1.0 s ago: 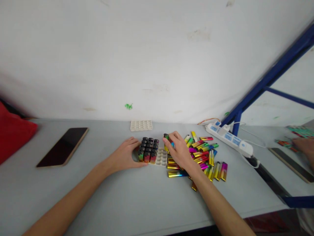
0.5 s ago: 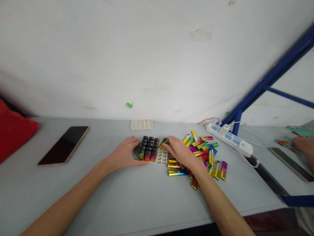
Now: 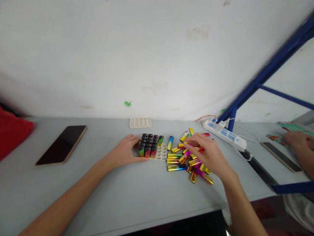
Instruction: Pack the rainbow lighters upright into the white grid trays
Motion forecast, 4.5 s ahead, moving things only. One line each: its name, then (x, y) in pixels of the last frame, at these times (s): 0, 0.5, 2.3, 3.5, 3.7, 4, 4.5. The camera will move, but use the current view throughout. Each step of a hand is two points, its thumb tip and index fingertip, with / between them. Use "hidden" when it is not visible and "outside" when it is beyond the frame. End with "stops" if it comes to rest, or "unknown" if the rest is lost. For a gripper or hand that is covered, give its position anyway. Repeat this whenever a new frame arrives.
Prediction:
blue and gold lighter: (176, 168) (175, 165) hidden (160, 141) stops
right hand: (183, 146)/(181, 146) (181, 166)/(176, 164) unknown

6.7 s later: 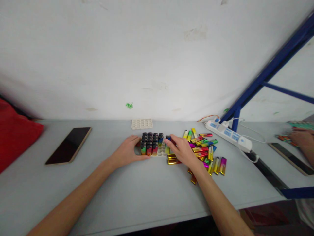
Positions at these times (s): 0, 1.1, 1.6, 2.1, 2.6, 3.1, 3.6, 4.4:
light blue and gold lighter: (167, 144) (160, 142) stops
gold lighter: (194, 132) (194, 132) (193, 129) (175, 126) (172, 134) (170, 139) stops
right hand: (162, 139)/(170, 147) (165, 138)/(166, 143) (192, 130)/(192, 127) (173, 127)/(176, 125) (174, 129)/(175, 129) (169, 131)/(166, 128) (164, 133)/(165, 143) (164, 136)/(171, 146)

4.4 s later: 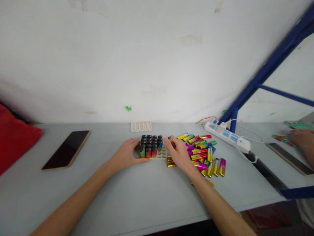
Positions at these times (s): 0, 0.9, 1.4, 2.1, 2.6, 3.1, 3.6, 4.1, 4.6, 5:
gold lighter: (169, 142) (167, 145) (160, 150) (158, 148) stops
dark blue and gold lighter: (210, 154) (210, 154) (210, 154) (210, 154) (210, 154) (208, 148) (192, 132) (171, 138) (171, 141) (162, 152)
right hand: (163, 138)/(171, 149) (164, 138)/(170, 148) (157, 149)/(164, 154) (174, 136)/(175, 145) (203, 145)/(200, 141) (199, 143)/(197, 143) (190, 125)/(191, 131) (164, 133)/(173, 146) (165, 137)/(168, 145) (157, 149)/(168, 156)

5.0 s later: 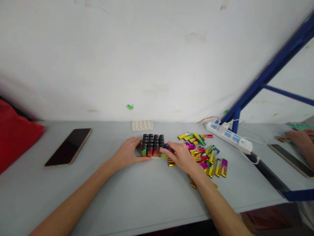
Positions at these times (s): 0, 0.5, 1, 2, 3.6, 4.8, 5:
dark blue and gold lighter: (165, 151) (163, 152) (163, 150) (156, 151) stops
yellow gold lighter: (184, 136) (184, 136) (184, 136) (184, 136) (174, 137) (165, 138) (163, 138)
right hand: (158, 148)/(170, 155) (158, 154)/(166, 158) (158, 152)/(165, 154) (170, 153)/(171, 154) (171, 127)/(170, 139) (164, 135)/(165, 135) (162, 137)/(162, 135)

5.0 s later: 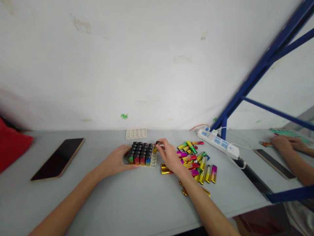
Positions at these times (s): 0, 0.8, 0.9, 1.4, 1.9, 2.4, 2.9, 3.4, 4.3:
magenta and gold lighter: (203, 190) (202, 190) (202, 190) (202, 190) (194, 172) (162, 141) (168, 147) (160, 151) (156, 148)
right hand: (155, 146)/(156, 144) (154, 151)/(154, 143) (166, 139)/(165, 134) (204, 192)/(201, 185) (192, 177)/(194, 171) (154, 140)/(159, 148) (160, 144)/(167, 153) (156, 149)/(160, 155) (184, 139)/(183, 141)

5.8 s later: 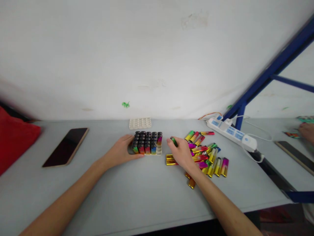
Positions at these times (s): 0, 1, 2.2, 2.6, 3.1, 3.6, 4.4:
bright green and gold lighter: (174, 142) (162, 144) (159, 143) stops
purple and gold lighter: hidden hidden (196, 142) (192, 135) (174, 139) (174, 141) (171, 142)
right hand: (165, 138)/(174, 148) (159, 146)/(160, 146) (186, 146)/(186, 146) (186, 135)/(189, 135) (165, 134)/(171, 144) (166, 138)/(173, 147) (165, 139)/(169, 148)

